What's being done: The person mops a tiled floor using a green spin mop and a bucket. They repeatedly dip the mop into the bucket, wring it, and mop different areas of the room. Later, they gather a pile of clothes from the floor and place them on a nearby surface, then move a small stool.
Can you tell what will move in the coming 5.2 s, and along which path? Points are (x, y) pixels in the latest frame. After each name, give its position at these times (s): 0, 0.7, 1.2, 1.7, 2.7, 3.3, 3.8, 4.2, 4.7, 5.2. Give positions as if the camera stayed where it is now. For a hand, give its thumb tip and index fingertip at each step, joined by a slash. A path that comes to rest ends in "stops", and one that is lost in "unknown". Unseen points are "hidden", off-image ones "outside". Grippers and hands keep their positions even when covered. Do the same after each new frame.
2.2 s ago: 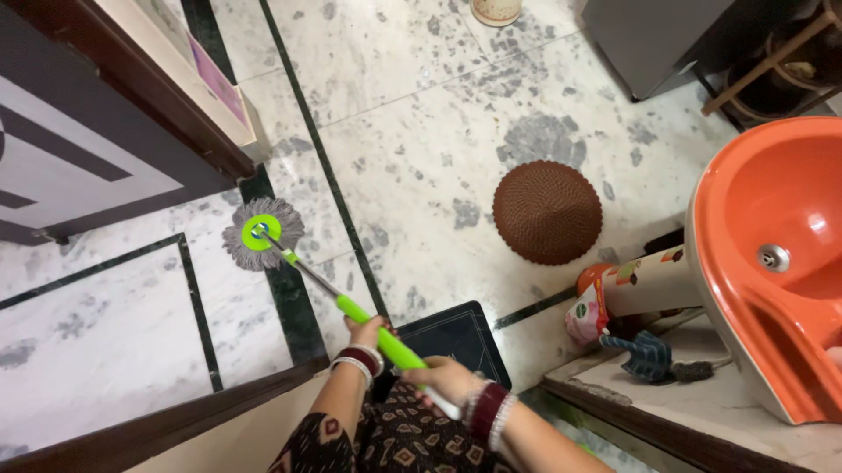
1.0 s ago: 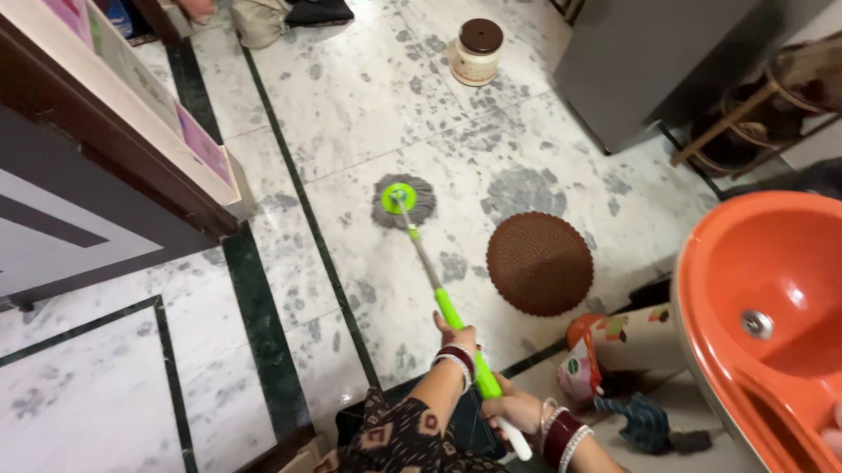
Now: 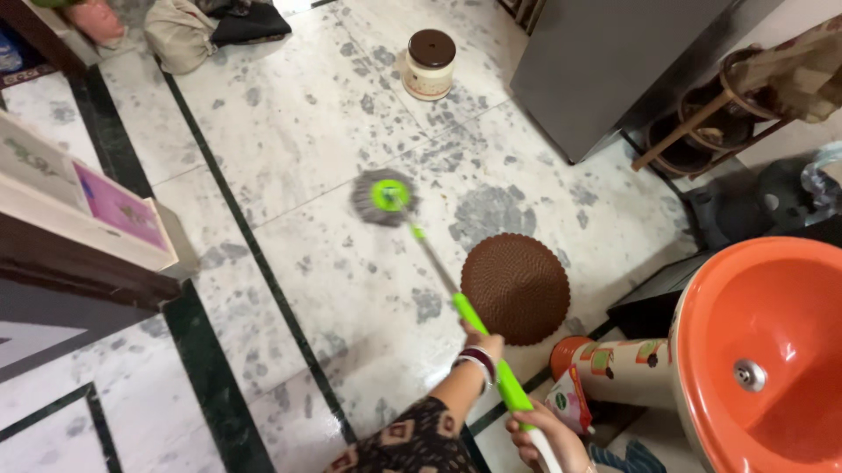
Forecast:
green spin mop: (454, 292) (470, 240) (327, 234) (298, 230) (594, 256) (603, 291) (622, 249) (645, 222) (588, 280) (462, 281)
left hand: (495, 340)/(458, 317) (492, 290)/(489, 291) (371, 275)/(365, 275) (356, 250)/(346, 249) (501, 281)/(501, 281) (443, 307)/(450, 302) (416, 318)/(423, 309) (348, 344)/(357, 336) (329, 352)/(336, 341) (306, 372)/(313, 362)
right hand: (519, 413)/(513, 394) (467, 349)/(473, 329) (371, 340)/(376, 304) (369, 287)/(363, 272) (604, 338)/(599, 337) (591, 363)/(590, 367) (587, 291)/(587, 294) (618, 254)/(617, 259) (537, 328)/(540, 332) (436, 359)/(444, 354)

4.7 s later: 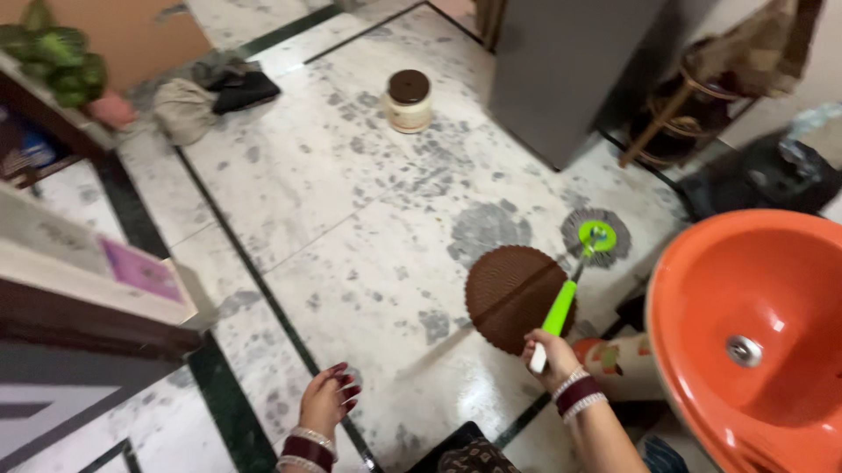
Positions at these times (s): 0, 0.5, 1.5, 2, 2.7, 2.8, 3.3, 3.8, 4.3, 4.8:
green spin mop: (574, 279) (446, 293) outside outside outside outside outside outside outside outside
left hand: (336, 378)/(343, 367) (317, 400)/(324, 390) outside outside outside outside outside outside outside outside
right hand: (532, 331)/(536, 335) (430, 370)/(439, 364) outside outside outside outside outside outside outside outside

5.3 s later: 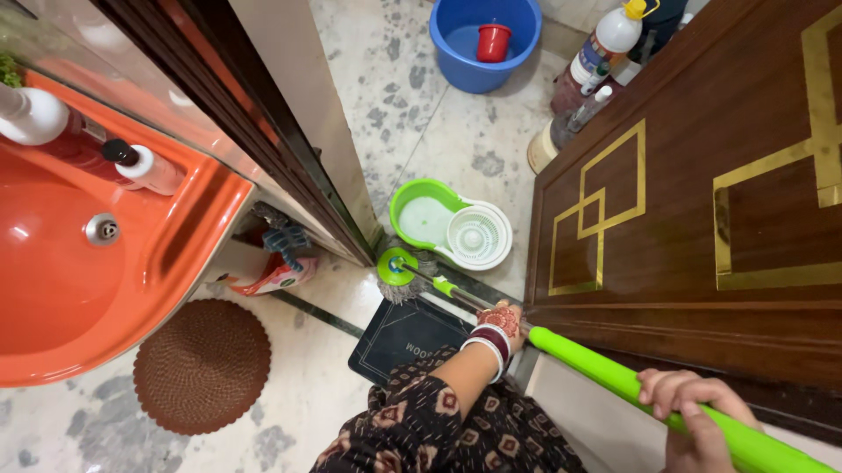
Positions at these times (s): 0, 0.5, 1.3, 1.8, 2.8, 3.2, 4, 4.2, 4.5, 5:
green spin mop: (534, 335) (540, 323) (423, 186) (434, 157) outside outside (442, 17) (440, 2) outside outside
green and white mop bucket: (451, 226) (451, 226) (451, 226) (451, 226) (451, 226) (451, 226) (451, 226) (451, 226) (453, 175) (451, 82)
left hand: (518, 333)/(513, 323) (534, 314)/(528, 313) (440, 225)/(441, 224) (431, 217)/(426, 214) outside/(523, 2) (513, 27)/(507, 19) (449, 138)/(445, 119) (442, 123)/(433, 106) (437, 107)/(424, 87) (418, 54)/(408, 34)
right hand: (692, 408)/(678, 420) (690, 357)/(675, 376) (375, 122)/(386, 126) (400, 174)/(408, 179) outside (519, 13)/outside (434, 3)/(442, 5) outside outside outside

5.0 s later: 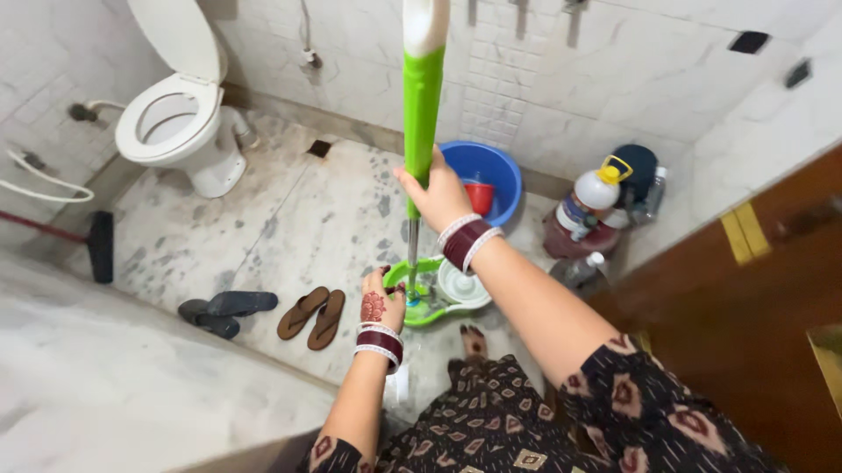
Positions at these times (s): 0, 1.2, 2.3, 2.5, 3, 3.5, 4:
green spin mop: (413, 217) (517, 80) (517, 67) (517, 67) hidden hidden hidden
left hand: (399, 285)/(387, 267) (394, 195)/(378, 186) (381, 236)/(370, 218) (397, 311)/(395, 306) outside outside outside
right hand: (397, 172)/(416, 153) (506, 87)/(525, 82) (401, 210)/(391, 209) (402, 308)/(396, 322) outside outside outside

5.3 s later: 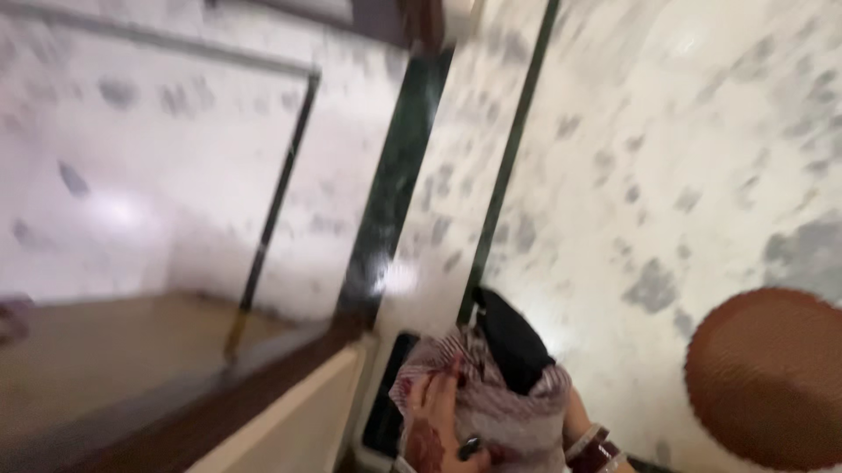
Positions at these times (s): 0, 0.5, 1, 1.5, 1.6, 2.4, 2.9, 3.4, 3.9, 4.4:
bundle of striped mauve and black clothes: (489, 392) (680, 393) outside outside outside outside outside outside outside outside
left hand: (470, 417)/(442, 375) (701, 425)/(677, 299) outside outside outside outside outside outside outside outside
right hand: (535, 381)/(526, 375) outside unknown

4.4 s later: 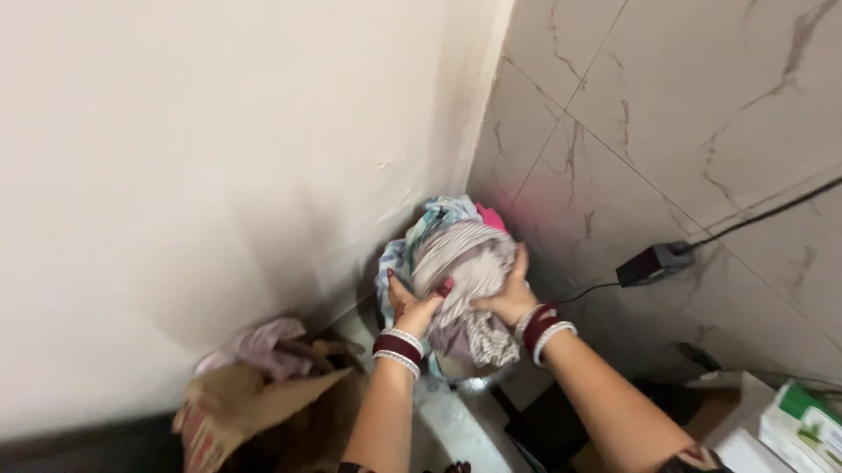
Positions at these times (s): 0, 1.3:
bundle of striped mauve and black clothes: (466, 282) (399, 356)
pile of blue, pink and beige clothes: (437, 226) (417, 227)
right hand: (471, 304)/(515, 244) (447, 288)/(463, 245)

